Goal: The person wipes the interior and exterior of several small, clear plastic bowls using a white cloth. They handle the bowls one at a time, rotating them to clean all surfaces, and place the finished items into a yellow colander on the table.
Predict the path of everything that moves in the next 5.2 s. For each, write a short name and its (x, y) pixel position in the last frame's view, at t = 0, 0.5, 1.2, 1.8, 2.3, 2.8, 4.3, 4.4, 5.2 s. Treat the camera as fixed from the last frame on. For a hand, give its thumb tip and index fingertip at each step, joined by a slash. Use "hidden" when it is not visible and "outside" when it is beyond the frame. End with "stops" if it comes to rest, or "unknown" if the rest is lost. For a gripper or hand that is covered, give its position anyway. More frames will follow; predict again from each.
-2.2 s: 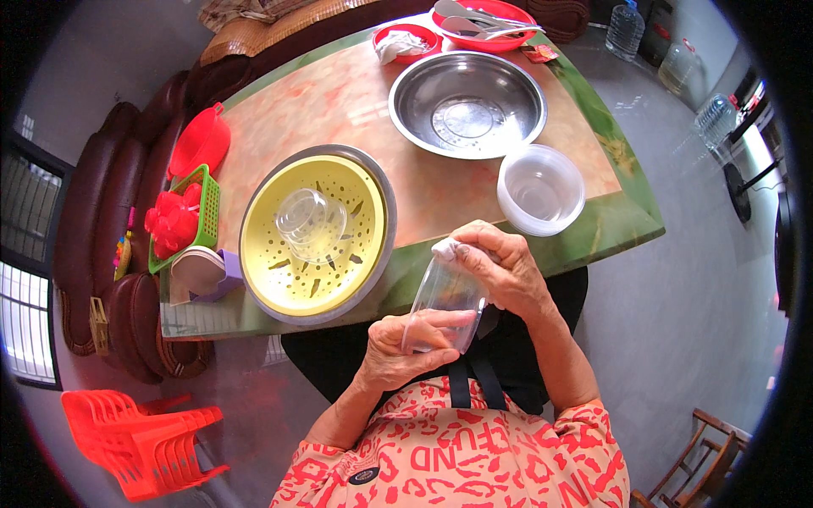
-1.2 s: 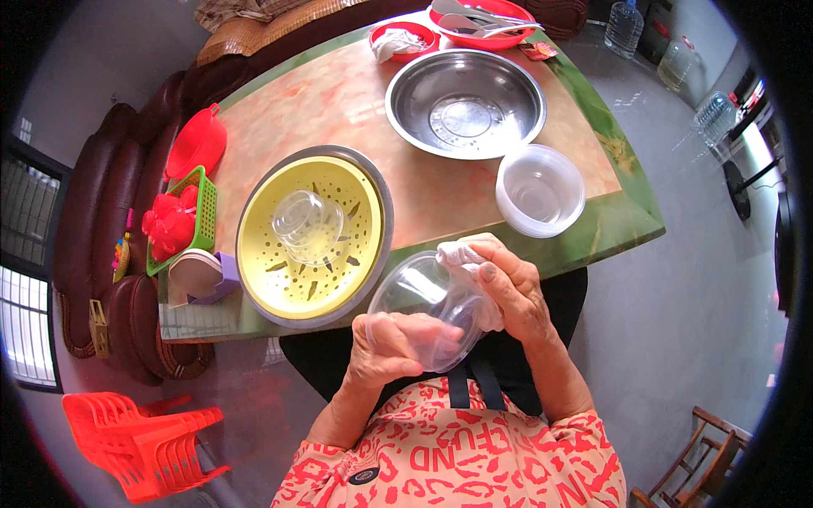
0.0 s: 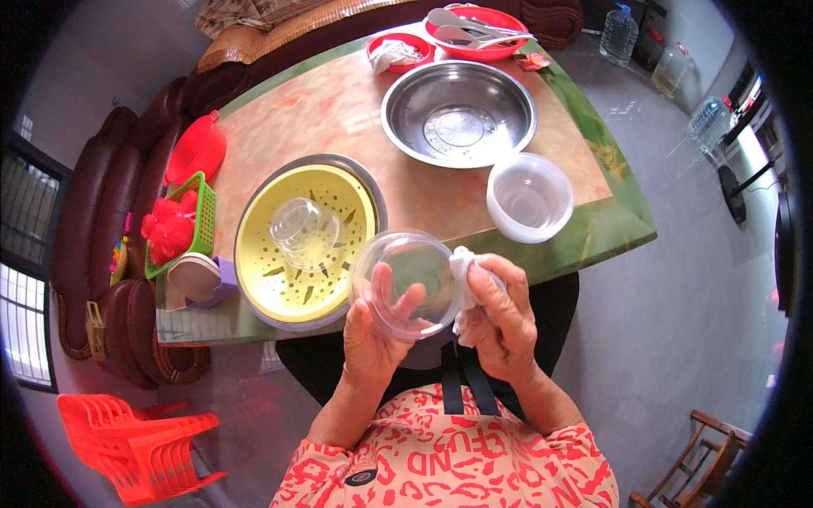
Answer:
clear plastic bowl: (406, 284) (422, 290) (446, 272) (422, 268) (415, 279) (423, 285) (297, 226) stops
white cloth: (466, 282) (458, 265) (443, 311) (427, 314) (476, 268) (489, 270) (431, 299) (431, 302) (571, 244)
left hand: (350, 301)/(363, 289) (408, 308)/(406, 308) (398, 269)/(441, 256) (373, 273)/(401, 241) (366, 281)/(390, 256) (445, 324)/(384, 244) (317, 258)/(252, 219) (317, 261)/(257, 222) (493, 188)/(470, 201)
right hand: (472, 307)/(468, 273) (465, 280)/(458, 250) (452, 333)/(439, 313) (436, 337)/(418, 322) (482, 276)/(483, 243) (491, 274)/(488, 243) (440, 295)/(428, 279) (441, 297)/(430, 284) (572, 211)/(569, 224)

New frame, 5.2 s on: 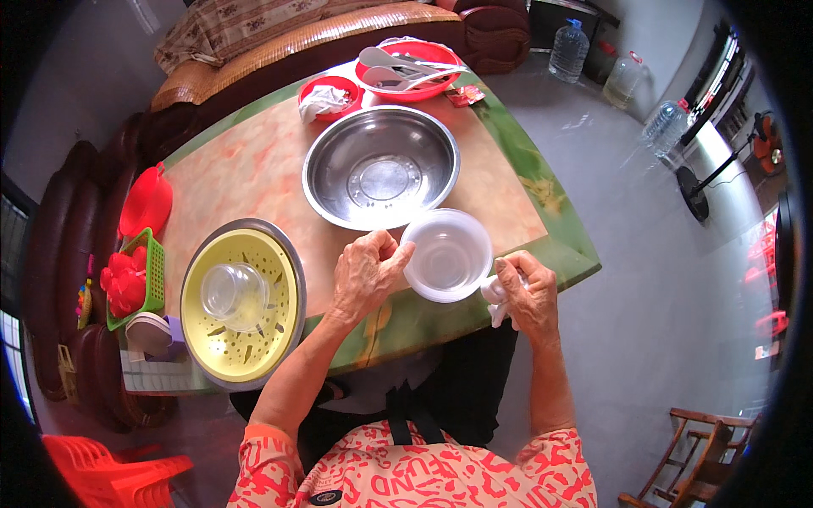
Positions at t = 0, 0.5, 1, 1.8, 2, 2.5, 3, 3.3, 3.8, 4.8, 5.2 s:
clear plastic bowl: (446, 254) (445, 251) (458, 282) (321, 365) (326, 375) (336, 380) (344, 377) (356, 378) (356, 380) (358, 390) (354, 394)
white cloth: (497, 296) (495, 294) (503, 340) (419, 398) (381, 366) (347, 404) (359, 350) (348, 391) (355, 375) (339, 406) (330, 411)
left hand: (412, 246)/(391, 259) (406, 249)/(391, 258) (413, 300)/(394, 294) (266, 374)/(317, 310) (273, 382)/(327, 315) (296, 391)/(339, 321) (307, 391)/(345, 319) (306, 382)/(358, 324) (307, 385)/(357, 326) (296, 388)/(367, 331) (290, 390)/(362, 329)
right hand: (497, 264)/(495, 275) (487, 264)/(489, 277) (509, 300)/(508, 311) (421, 375)/(420, 356) (391, 371)/(386, 347) (372, 413)/(349, 400) (372, 379)/(362, 355) (356, 402)/(344, 390) (366, 389)/(361, 376) (365, 410)/(346, 401) (359, 432)/(336, 420)

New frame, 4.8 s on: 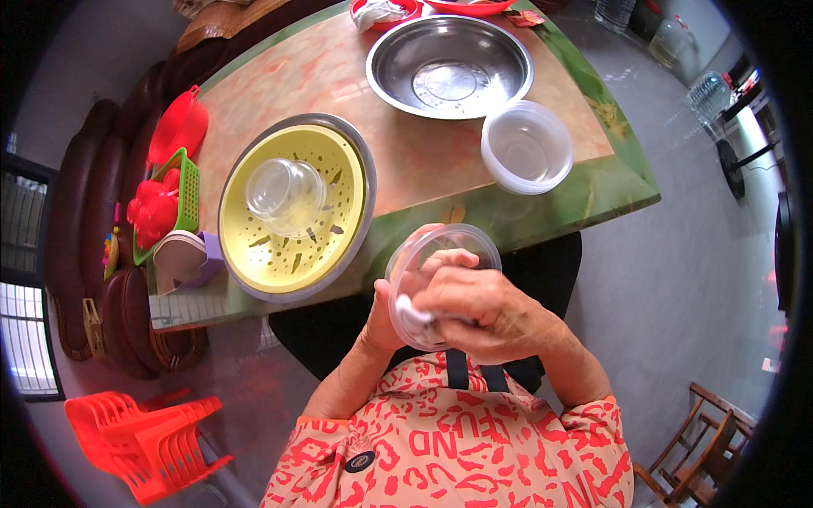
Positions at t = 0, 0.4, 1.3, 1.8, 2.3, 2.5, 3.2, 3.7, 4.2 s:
white cloth: (412, 310) (403, 315) (419, 310) (434, 299) (433, 299) (436, 306) (442, 256) (429, 303) (420, 283)
left hand: (365, 284)/(442, 225) (359, 285)/(439, 221) (392, 300)/(423, 216) (389, 283)/(422, 229) (391, 276)/(422, 229) (386, 268)/(422, 226) (388, 258)/(421, 223) (394, 262)/(429, 227) (361, 263)/(429, 233)
right hand: (441, 316)/(421, 303) (435, 342)/(412, 324) (435, 334)/(428, 315) (450, 312)/(439, 293) (446, 313)/(438, 298) (452, 317)/(442, 300) (453, 292)/(445, 257) (448, 317)/(437, 300) (425, 297)/(413, 253)

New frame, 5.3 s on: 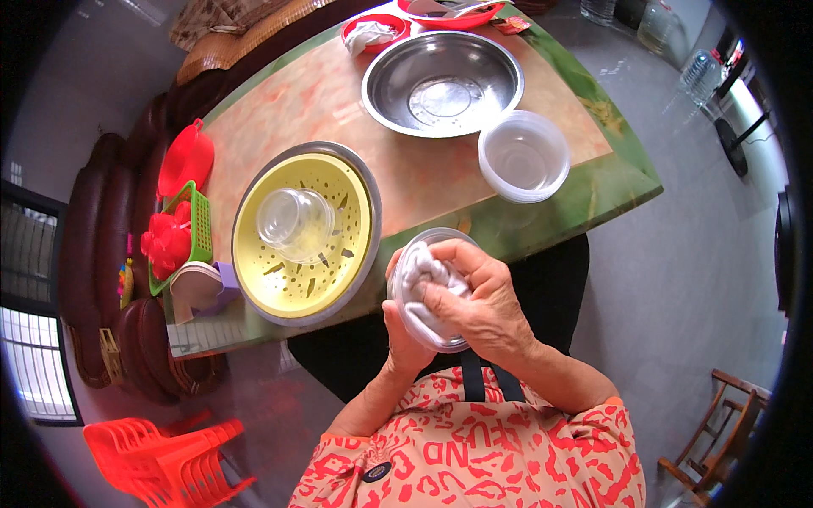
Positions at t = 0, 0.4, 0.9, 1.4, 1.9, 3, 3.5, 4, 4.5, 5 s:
clear plastic bowl: (440, 288) (435, 286) (438, 290) (438, 286) (436, 286) (440, 286) (443, 293) (431, 271) (459, 267) (446, 247)
white cloth: (427, 284) (422, 283) (416, 280) (435, 263) (407, 308) (433, 268) (408, 279) (435, 311) (462, 285) (439, 280)
left hand: (365, 305)/(412, 252) (366, 301)/(411, 252) (361, 281)/(420, 243) (369, 280)/(419, 243) (364, 276)/(422, 242) (379, 277)/(422, 242) (377, 279)/(431, 246) (364, 264)/(415, 238) (472, 324)/(465, 282) (450, 289)/(447, 268)
right hand: (421, 291)/(418, 264) (419, 296)/(413, 265) (414, 308)/(400, 289) (445, 278)/(443, 256) (427, 325)/(411, 317) (441, 291)/(437, 263) (431, 305)/(411, 281) (456, 336)/(443, 310) (487, 299)/(486, 289) (436, 297)/(440, 274)

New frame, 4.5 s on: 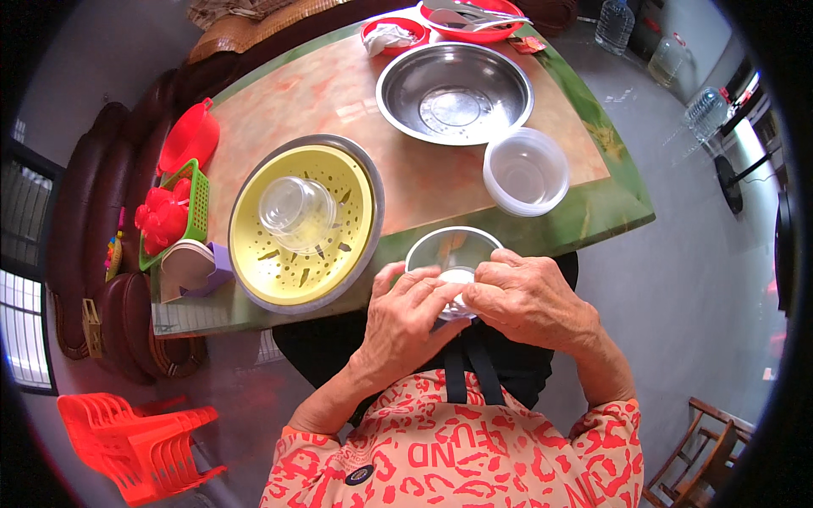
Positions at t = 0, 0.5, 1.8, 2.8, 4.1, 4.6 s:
clear plastic bowl: (453, 269) (442, 250) (437, 272) (435, 298) (441, 304) (429, 291)
white cloth: (456, 287) (434, 280) (429, 279) (428, 278) (444, 261) (438, 249)
left hand: (461, 327)/(458, 284) (442, 290)/(441, 270) (436, 312)/(445, 290) (446, 342)/(445, 322) (449, 347)/(450, 338) (429, 328)/(429, 317)
right hand: (478, 302)/(479, 292) (429, 296)/(436, 274) (444, 300)/(435, 276) (444, 287)/(436, 270) (452, 275)/(448, 256) (450, 275)/(443, 244)

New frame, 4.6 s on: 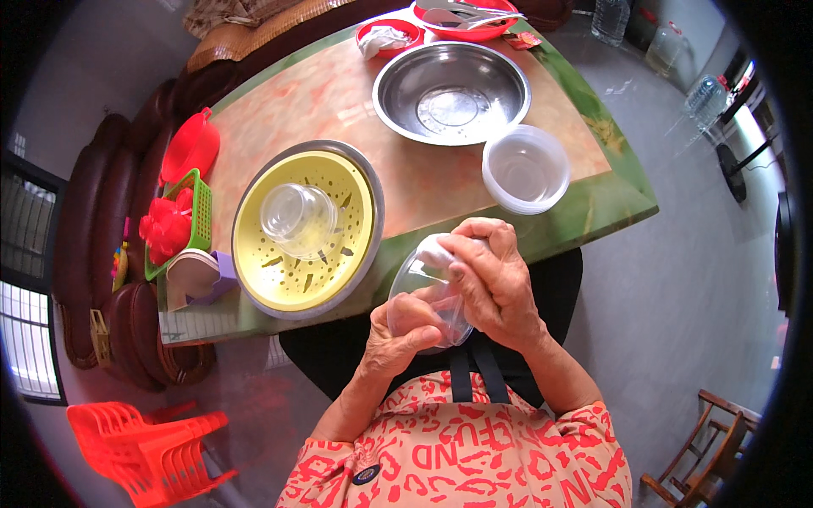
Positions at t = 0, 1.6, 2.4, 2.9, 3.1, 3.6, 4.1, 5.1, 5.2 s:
clear plastic bowl: (432, 293) (420, 274) (434, 262) (434, 264) (437, 266) (436, 283) (435, 285) (425, 273) (425, 273)
white cloth: (440, 251) (441, 293) (436, 282) (423, 281) (421, 268) (417, 275) (426, 254) (425, 286) (426, 280)
left hand: (433, 330)/(433, 319) (402, 286)/(407, 276) (442, 298)/(448, 291) (434, 305)/(437, 277) (439, 303)/(442, 270) (436, 311)/(438, 275) (427, 321)/(428, 316) (413, 297)/(420, 291) (413, 299)/(421, 292)
right hand: (452, 277)/(443, 247) (451, 318)/(445, 301) (455, 296)/(444, 283) (447, 307)/(429, 289) (439, 288)/(429, 270) (439, 301)/(424, 282) (441, 258)/(430, 250) (445, 302)/(435, 289) (445, 299)/(437, 286)

